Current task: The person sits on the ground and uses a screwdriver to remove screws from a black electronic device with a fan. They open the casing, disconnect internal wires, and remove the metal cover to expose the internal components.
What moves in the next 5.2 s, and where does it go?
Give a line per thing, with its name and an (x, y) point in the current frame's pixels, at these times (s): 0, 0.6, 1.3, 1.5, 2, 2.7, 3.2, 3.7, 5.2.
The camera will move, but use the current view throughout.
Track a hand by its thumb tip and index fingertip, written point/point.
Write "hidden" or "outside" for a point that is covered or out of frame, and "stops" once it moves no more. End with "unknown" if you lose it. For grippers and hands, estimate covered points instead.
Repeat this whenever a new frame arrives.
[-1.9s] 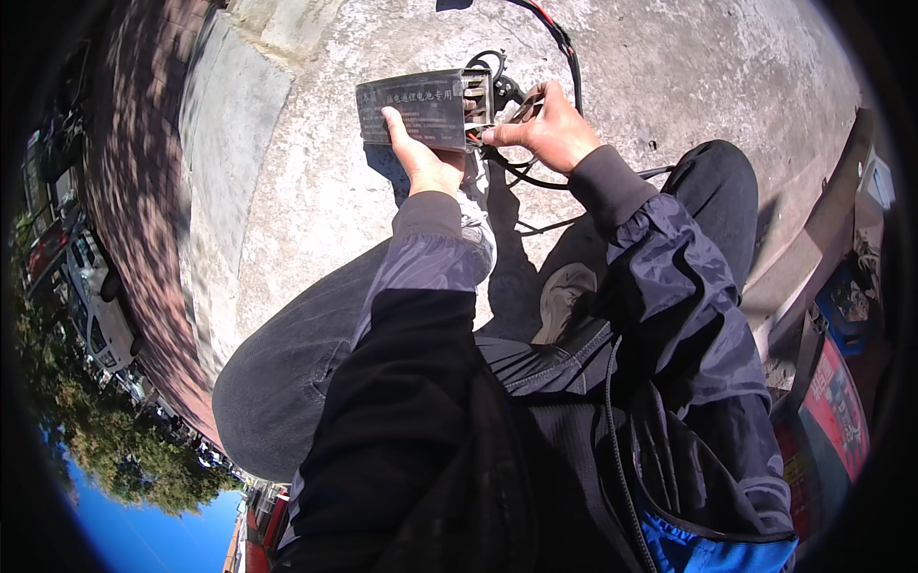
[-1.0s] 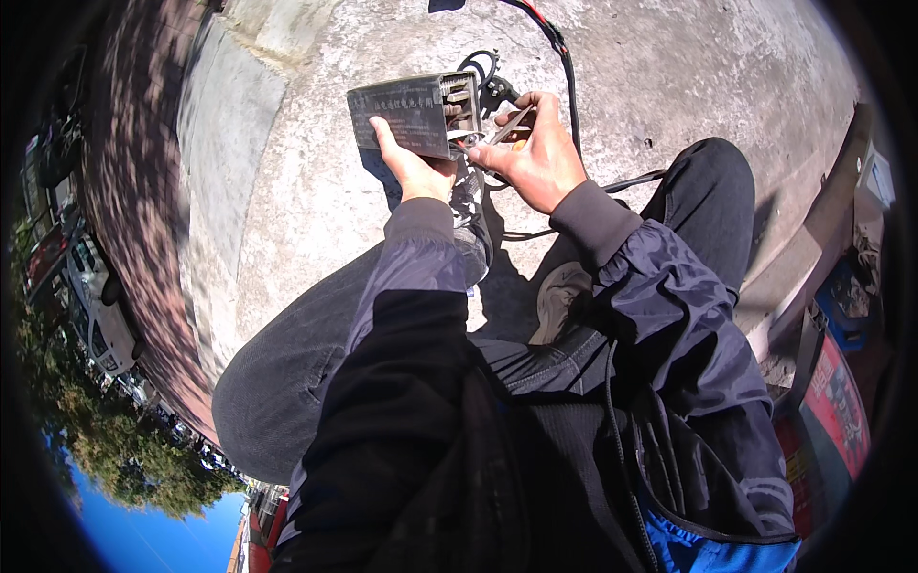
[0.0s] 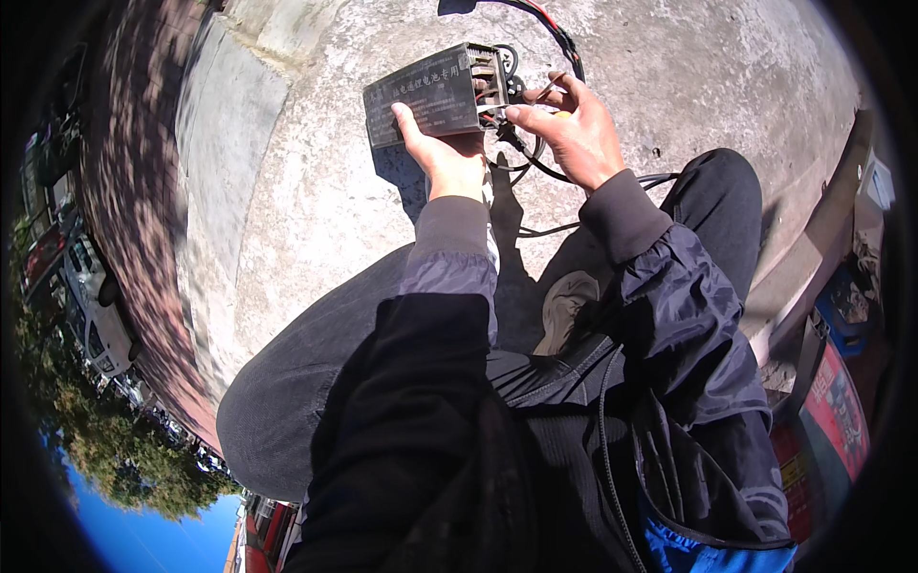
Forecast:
black battery charger box: (433, 96) (427, 95) (417, 114) (430, 96) (445, 105) (427, 134) (432, 133) (447, 112) (436, 162)
black vented metal end cover: (542, 93) (527, 87) (499, 109) (530, 92) (523, 112) (492, 150) (505, 129) (505, 116) (499, 150)
black power cord with plug: (514, 89) (514, 89) (514, 89) (514, 89) (514, 89) (514, 89) (514, 89) (531, 174) (557, 219)
orange and black screwdriver: (542, 134) (551, 113) (512, 142) (534, 160) (524, 169) (508, 183) (528, 169) (548, 154) hidden
left hand: (389, 107)/(431, 80) (383, 112)/(428, 89) (371, 125)/(423, 112) (395, 102)/(406, 151) (430, 161)/(443, 42) (423, 171)/(425, 82) (426, 161)/(441, 74) (414, 152)/(452, 56) (406, 206)/(443, 91)
right hand: (511, 114)/(542, 82) (490, 114)/(529, 81) (464, 142)/(501, 96) (485, 113)/(523, 90) (485, 134)/(518, 102) (461, 192)/(494, 124) (474, 167)/(498, 119) (497, 103)/(498, 110) (539, 156)/(544, 105)

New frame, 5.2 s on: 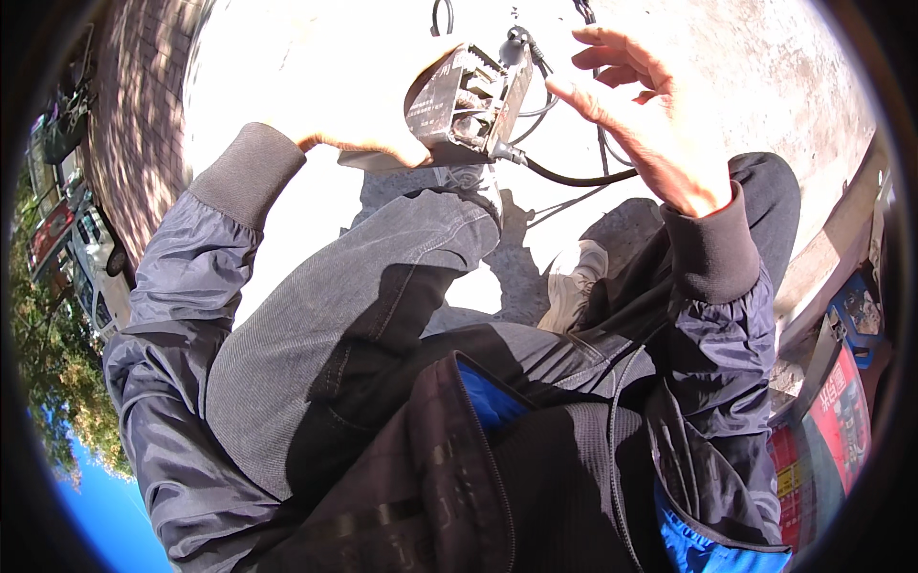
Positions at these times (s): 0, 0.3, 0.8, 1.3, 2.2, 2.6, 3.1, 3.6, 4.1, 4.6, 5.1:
black battery charger box: (442, 110) (441, 113) (442, 113) (432, 119) (388, 153) (374, 163) (376, 163) (391, 177) (391, 193) (399, 182) (406, 169)
black vented metal end cover: (512, 100) (510, 102) (506, 112) (492, 120) (424, 120) (406, 131) (418, 137) (432, 142) (452, 145) (456, 144) (451, 132)
black power cord with plug: (574, 180) (570, 178) (562, 184) (545, 175) (509, 137) (491, 152) (500, 177) (514, 139) (502, 87) (511, 92) (521, 101)
left hand: (408, 156)/(452, 36) (408, 159)/(449, 40) (407, 159)/(451, 51) (402, 169)/(451, 59) (361, 199)/(397, 90) (359, 215)/(389, 104) (361, 217)/(394, 105) (367, 215)/(406, 107) (374, 227)/(415, 127) stops
right hand: (555, 100)/(562, 50) (569, 204)/(571, 138) (567, 197)/(563, 181) (549, 183)/(547, 160) (496, 146)/(505, 125) (480, 157)/(483, 136) (492, 186)/(496, 165) (507, 149)/(511, 129) (496, 102)/(510, 75) (499, 107)/(513, 82) (510, 113)/(525, 87)

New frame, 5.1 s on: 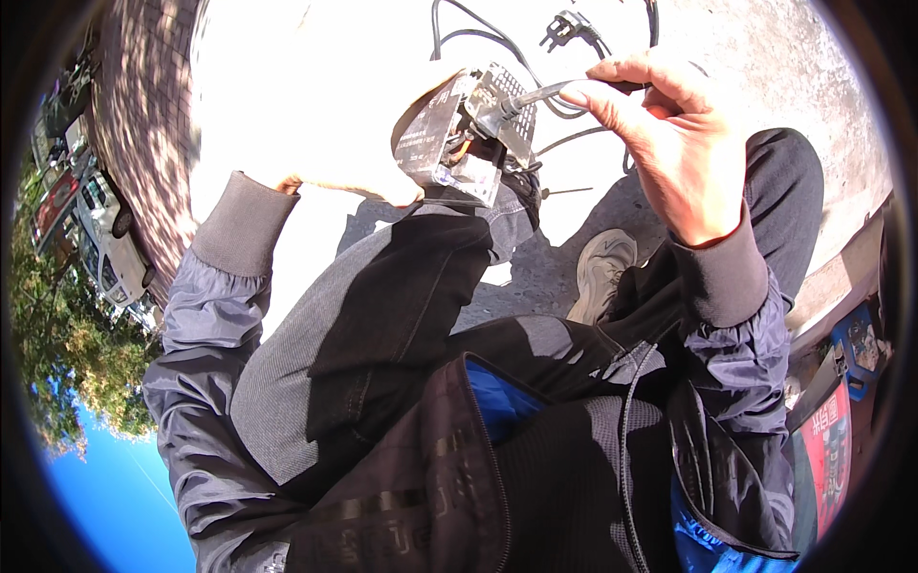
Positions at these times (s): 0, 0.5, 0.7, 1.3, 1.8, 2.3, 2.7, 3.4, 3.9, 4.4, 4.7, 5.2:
black battery charger box: (445, 143) (443, 145) (443, 145) (445, 146) (429, 163) (418, 172) (415, 171) (414, 179) (399, 177) (394, 184) stops
black vented metal end cover: (505, 113) (503, 113) (503, 111) (505, 110) (503, 118) (509, 126) (499, 147) (497, 161) (488, 161) (485, 172) (488, 189) (491, 180)
black power cord with plug: (577, 85) (578, 86) (576, 86) (576, 76) (563, 57) (550, 55) (541, 58) (538, 70) (512, 57) (532, 66) (536, 71) (533, 59)
left hand: (404, 205)/(450, 101) (401, 202)/(447, 101) (400, 202)/(446, 101) (404, 198)/(448, 100) (406, 190)/(452, 93) (405, 190)/(452, 97) (399, 197)/(446, 105) (385, 196)/(433, 105) (372, 193)/(419, 104) (369, 197)/(413, 106) (368, 184)/(411, 96) (364, 186)/(405, 101)
right hand: (574, 103)/(591, 75) (575, 104)/(593, 76) (573, 104)/(591, 77) (575, 93)/(593, 69) (570, 72)/(581, 59) (567, 64)/(567, 51) (558, 69)/(561, 49) (560, 79)/(561, 51) (535, 61)/(534, 31) (561, 88)/(553, 32) (552, 102)/(552, 45) (554, 92)/(556, 34)

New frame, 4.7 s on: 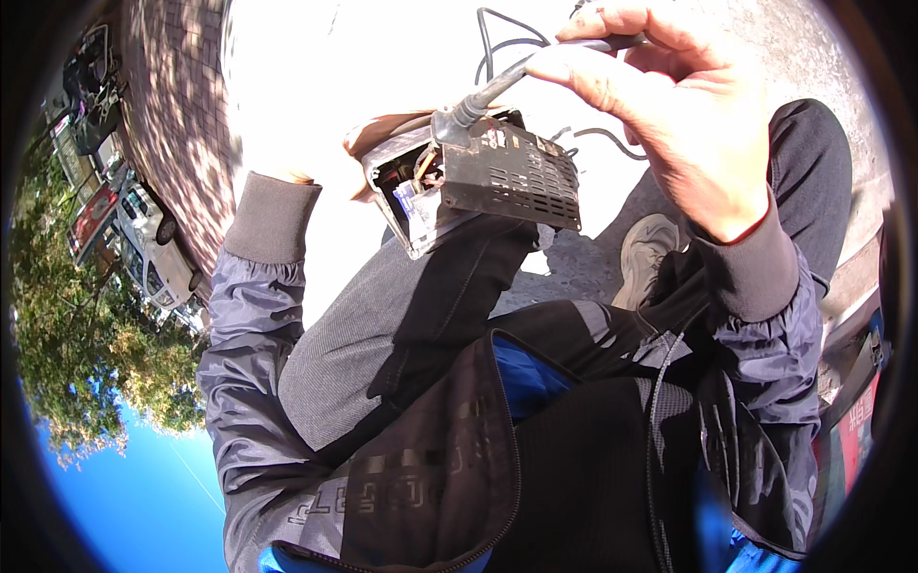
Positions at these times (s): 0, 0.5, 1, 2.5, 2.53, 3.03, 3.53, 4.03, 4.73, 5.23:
black battery charger box: (430, 186) (429, 182) (438, 164) (481, 104) (483, 101) (482, 106) (466, 112) (453, 111) (497, 90) (483, 109)
black vented metal end cover: (509, 172) (510, 162) (500, 128) (553, 83) (555, 80) (566, 65) (539, 44) (531, 49) (568, 71) (558, 72)
black power cord with plug: (542, 57) (537, 46) (548, 16) (659, 83) (657, 76) (661, 21) outside outside (680, 84) (657, 41)
orange and black screwdriver: hidden hidden hidden hidden hidden (599, 206) (588, 224) hidden hidden (594, 203)
left hand: (403, 177)/(439, 92) (400, 179)/(433, 97) (383, 171)/(405, 98) (441, 149)/(488, 27) (439, 147)/(484, 28) (449, 140)/(497, 30) (414, 116)/(485, 33) (387, 129)/(485, 15) (458, 147)/(527, 7) (442, 139)/(526, 14)
right hand: (560, 84)/(555, 31) (559, 75)/(556, 20) (555, 45)/outside (536, 160)/(531, 184) (538, 159)/(532, 182) (556, 128)/(549, 157) (500, 105)/(523, 144) (488, 117)/(499, 137) (537, 142)/(522, 136) (568, 137)/(541, 167)

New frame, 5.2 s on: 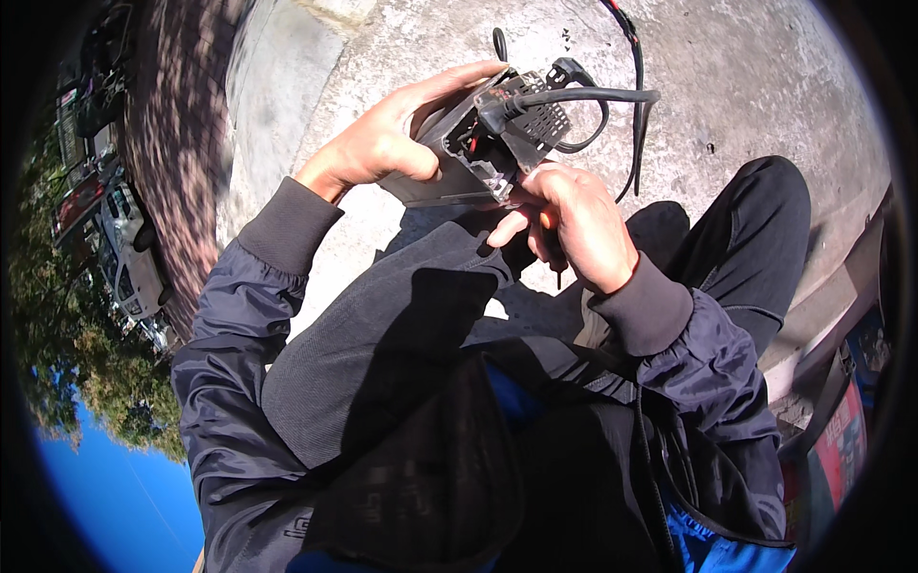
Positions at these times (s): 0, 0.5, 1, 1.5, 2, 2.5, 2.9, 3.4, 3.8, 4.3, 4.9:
black battery charger box: (462, 150) (460, 154) (452, 155) (462, 156) (437, 187) (427, 198) (426, 203) (434, 205) (428, 206) (431, 209) (451, 187)
black vented metal end cover: (528, 122) (513, 131) (504, 130) (519, 129) (513, 144) (519, 144) (515, 135) (469, 149) (478, 147) (501, 160) (518, 150)
black power cord with plug: (614, 95) (603, 141) (590, 198) (609, 113) (574, 75) (588, 116) (582, 114) (540, 86) (562, 91) (586, 131) (575, 116)
left hand: (425, 172)/(507, 71) (403, 189)/(494, 71) (403, 199)/(490, 67) (431, 185)/(494, 73) (386, 190)/(478, 125) (411, 191)/(462, 131) (413, 192)/(450, 145) (402, 180)/(438, 133) (400, 179)/(438, 133) (399, 189)/(442, 141) (382, 174)/(419, 121)
right hand: (532, 178)/(508, 204) (511, 196)/(489, 200) (501, 207)/(491, 201) (528, 186)/(507, 212) (528, 180)/(541, 209) (508, 196)/(512, 126) (505, 199)/(515, 134) (504, 162)/(498, 104) (506, 207)/(511, 229) (520, 202)/(519, 236) (522, 199)/(517, 230)

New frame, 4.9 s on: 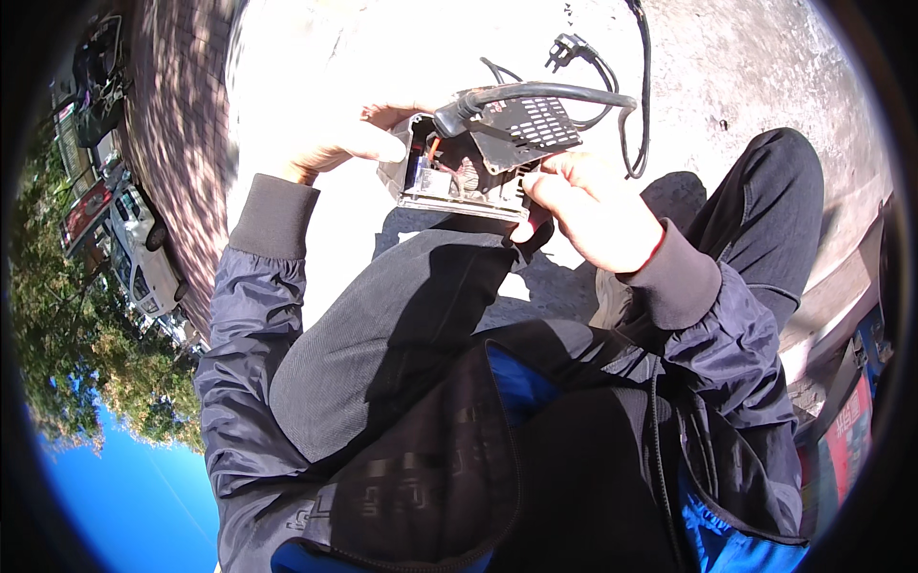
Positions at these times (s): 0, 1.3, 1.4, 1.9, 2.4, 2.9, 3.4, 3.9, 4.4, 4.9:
black battery charger box: (455, 172) (405, 105) (406, 107) (382, 103) (450, 128) (455, 145) (441, 117) (446, 110) (448, 114) (476, 131)
black vented metal end cover: (522, 130) (438, 59) (436, 59) (407, 55) (490, 79) (500, 99) (473, 65) (473, 42) (474, 50) (519, 79)
black power cord with plug: (581, 93) (473, 14) (471, 15) (494, 33) (539, 45) (542, 85) (534, 33) (563, 40) (522, 8) (561, 44)
left hand: (382, 162)/(418, 105) (351, 112)/(364, 104) (349, 112)/(365, 103) (330, 107)/(353, 90) (396, 121)/(407, 78) (418, 133)/(430, 89) (402, 106)/(412, 79) (411, 86)/(413, 79) (416, 95)/(410, 83) (416, 163)/(416, 93)
right hand: (528, 183)/(524, 214) (426, 107)/(449, 145) (423, 105)/(446, 142) (408, 106)/(436, 135) (494, 129)/(494, 133) (507, 152)/(499, 148) (487, 112)/(491, 118) (495, 80)/(502, 104) (495, 90)/(493, 95) (540, 129)/(526, 118)

